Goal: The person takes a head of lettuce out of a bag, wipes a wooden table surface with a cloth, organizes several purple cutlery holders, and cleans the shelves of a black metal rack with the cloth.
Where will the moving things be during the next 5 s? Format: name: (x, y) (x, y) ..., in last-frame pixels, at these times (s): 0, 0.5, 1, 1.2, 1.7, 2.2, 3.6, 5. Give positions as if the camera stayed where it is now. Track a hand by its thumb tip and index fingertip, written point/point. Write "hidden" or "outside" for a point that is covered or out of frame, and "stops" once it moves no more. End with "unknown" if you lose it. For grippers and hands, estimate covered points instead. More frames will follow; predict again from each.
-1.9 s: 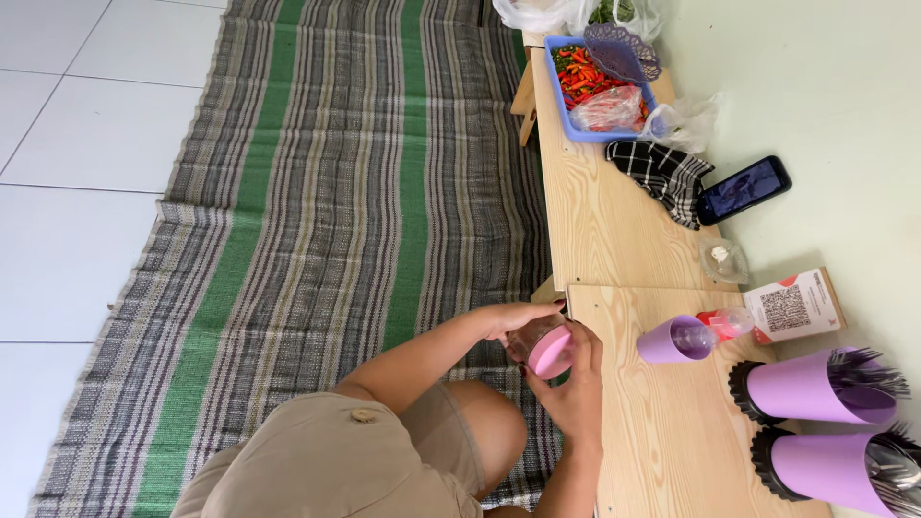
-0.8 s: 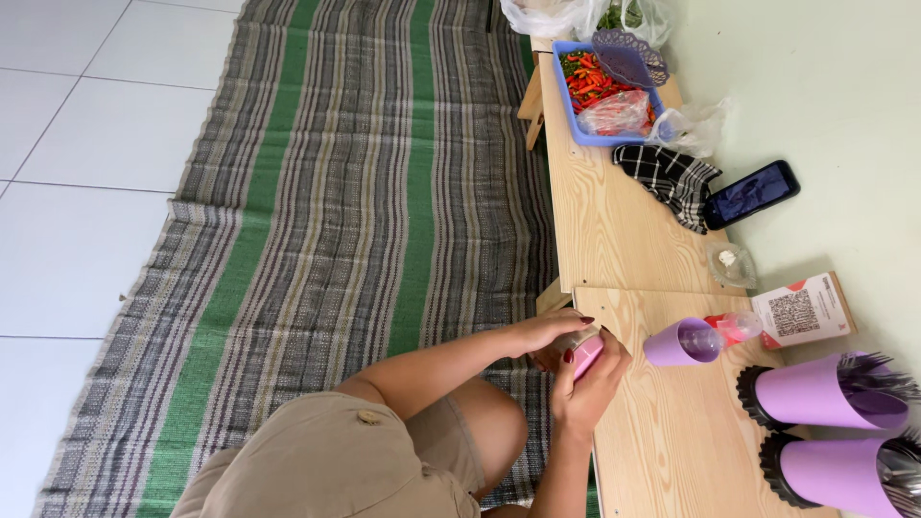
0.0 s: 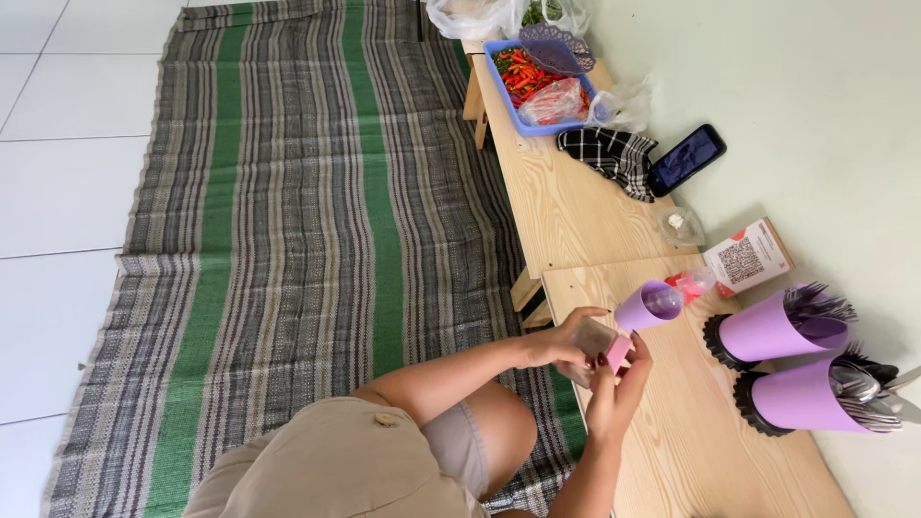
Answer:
clear jar with pink lid: (603, 345) (601, 353) (567, 329) (562, 316) (556, 309) (551, 313) (823, 490) (814, 473)
left hand: (583, 363)/(604, 311) (601, 338)/(608, 328) (564, 322)/(571, 303) (559, 317)/(562, 294) (553, 305)/(548, 287) (550, 313)/(560, 286) (629, 360)/(630, 354) (662, 405)/(664, 401)
right hand: (605, 360)/(633, 336) (600, 355)/(629, 333) (574, 333)/(591, 310) (564, 327)/(592, 299) (529, 339)/(590, 298) (538, 349)/(584, 301) (786, 465)/outside outside

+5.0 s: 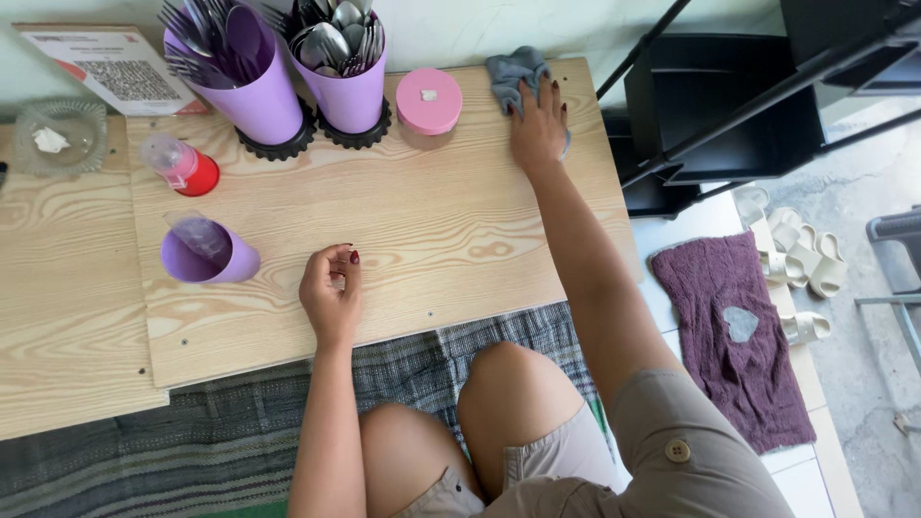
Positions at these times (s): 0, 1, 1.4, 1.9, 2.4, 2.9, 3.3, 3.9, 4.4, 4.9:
small purple cup: (207, 252) (207, 252) (247, 245) (508, 144) (499, 107) stops
blue-gray cleaning cloth: (520, 82) (545, 202) (544, 204) (546, 202) (552, 199) (555, 190) (542, 194) (546, 276) (565, 289) outside
left hand: (353, 253)/(348, 249) (256, 284)/(180, 318) (292, 245)/(222, 239) (532, 169)/(489, 124) (514, 143)/(467, 105) (494, 258)/(492, 238) (489, 253)/(487, 239) (490, 246)/(485, 238) (499, 290)/(494, 282) (738, 449)/(712, 431)
right hand: (512, 110)/(524, 82) (516, 249)/(545, 210) (510, 252)/(544, 211) (515, 250)/(548, 210) (523, 243)/(549, 207) (540, 237)/(550, 209) (543, 241)/(546, 219) (576, 309)/(570, 290) (594, 301)/(590, 296) outside

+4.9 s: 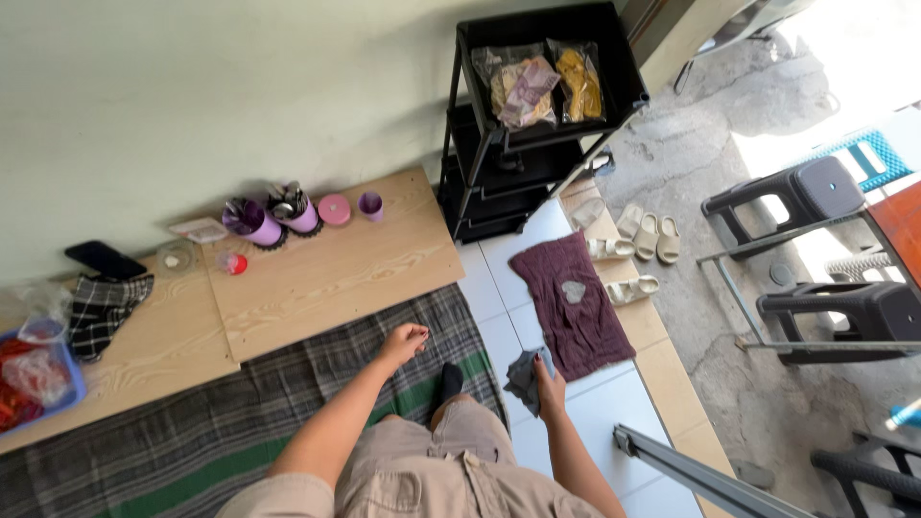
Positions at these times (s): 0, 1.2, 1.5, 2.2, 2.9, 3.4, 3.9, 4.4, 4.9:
blue-gray cleaning cloth: (527, 378) (528, 283) (546, 270) (507, 210) (495, 201) (474, 199) (489, 190) (495, 194) (504, 200)
left hand: (430, 331)/(431, 329) (531, 272)/(541, 280) (554, 282)/(553, 289) (465, 226)/(451, 208) stops
right hand: (538, 352)/(533, 356) (564, 277)/(545, 286) (539, 251)/(531, 242) (494, 182)/(504, 167) (487, 174)/(487, 170) (458, 177)/(456, 171) (456, 192)/(450, 184) (459, 199)/(448, 185) (488, 171)/(484, 160)

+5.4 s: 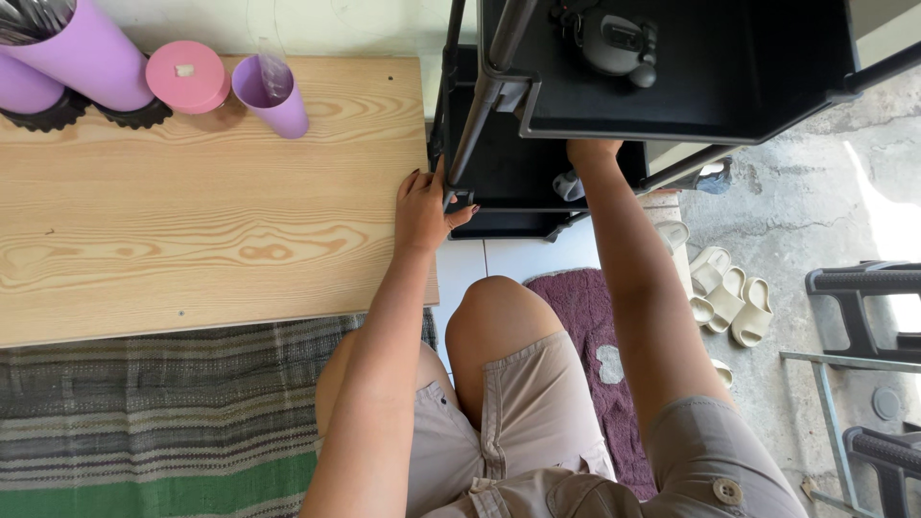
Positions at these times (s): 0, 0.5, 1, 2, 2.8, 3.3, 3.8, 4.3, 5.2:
blue-gray cleaning cloth: (568, 184) (556, 186) (541, 172) (487, 94) (532, 183) (534, 176) (510, 171) (501, 168) (568, 175)
right hand: (568, 113)/(583, 89) (563, 126)/(564, 108) (531, 93)/(530, 83) (485, 99)/(469, 82) (524, 162)/(509, 155) (543, 141)/(532, 134) (485, 122)/(485, 106) (489, 142)/(478, 133) (482, 167)/(471, 142)

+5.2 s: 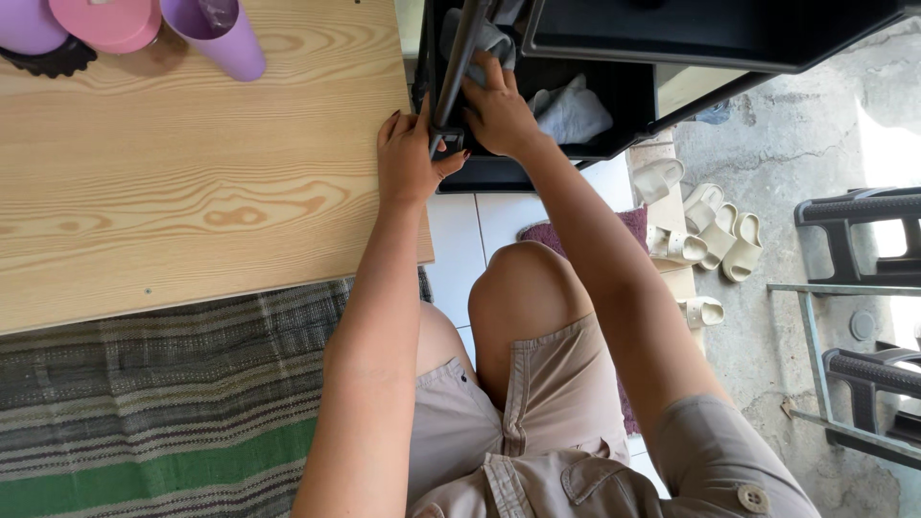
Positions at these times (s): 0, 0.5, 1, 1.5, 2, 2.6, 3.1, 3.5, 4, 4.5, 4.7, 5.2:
blue-gray cleaning cloth: (566, 109) (624, 90) (603, 122) (603, 113) (573, 119) (509, 104) (649, 107) (541, 93) (481, 102) (483, 120) (494, 146) (496, 129)
left hand: (466, 156)/(428, 93) (471, 157)/(432, 92) (472, 155)/(434, 90) (472, 157)/(435, 95) (469, 160)/(436, 97) (471, 156)/(435, 93) (471, 157)/(438, 94) (471, 158)/(431, 95) (469, 161)/(431, 94) (474, 160)/(432, 91) (467, 162)/(436, 92) (460, 134)/(433, 88)
right hand: (469, 106)/(456, 76) (577, 102)/(594, 79) (629, 64)/(635, 44) (648, 48)/(649, 39) (590, 73)/(590, 73) (528, 96)/(519, 65) (606, 92)/(613, 70) (560, 73)/(582, 53) (478, 76)/(484, 61) (476, 112)/(475, 110) (485, 138)/(490, 136) (502, 165)/(492, 117)

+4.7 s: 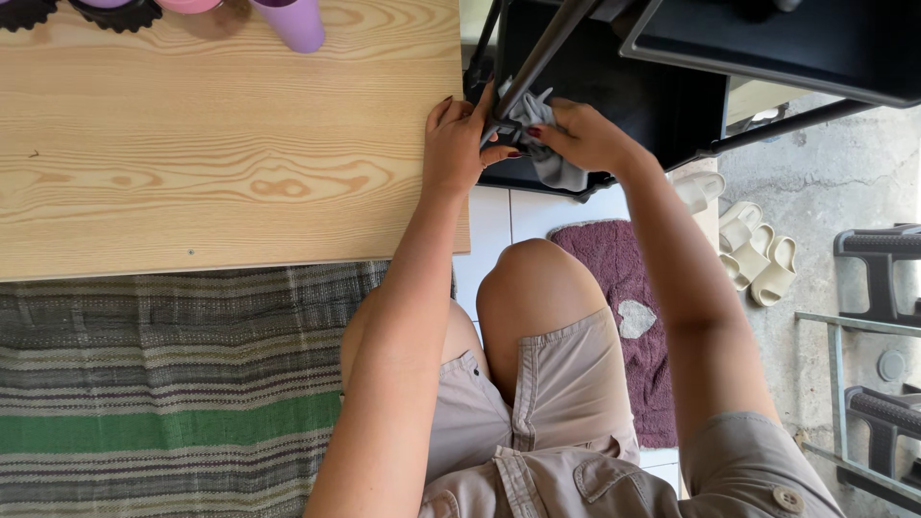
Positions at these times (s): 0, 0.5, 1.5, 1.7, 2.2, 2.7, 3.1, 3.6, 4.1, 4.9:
blue-gray cleaning cloth: (544, 141) (551, 123) (507, 185) (490, 190) (535, 179) (501, 208) (642, 195) (801, 60) (751, 71) (767, 77)
left hand: (514, 155)/(492, 80) (512, 125)/(490, 75) (513, 126)/(486, 74) (516, 127)/(487, 74) (520, 136)/(489, 77) (519, 135)/(492, 76) (513, 125)/(493, 76) (509, 119)/(492, 78) (666, 192)/(691, 154) (690, 23)/outside
right hand: (536, 132)/(540, 130) (551, 161)/(548, 111) (526, 159)/(531, 142) (488, 169)/(489, 153) (551, 187)/(554, 164) (512, 196)/(493, 188) (700, 199)/(689, 193) (914, 47)/outside (791, 45)/(830, 5) (815, 35)/(831, 19)

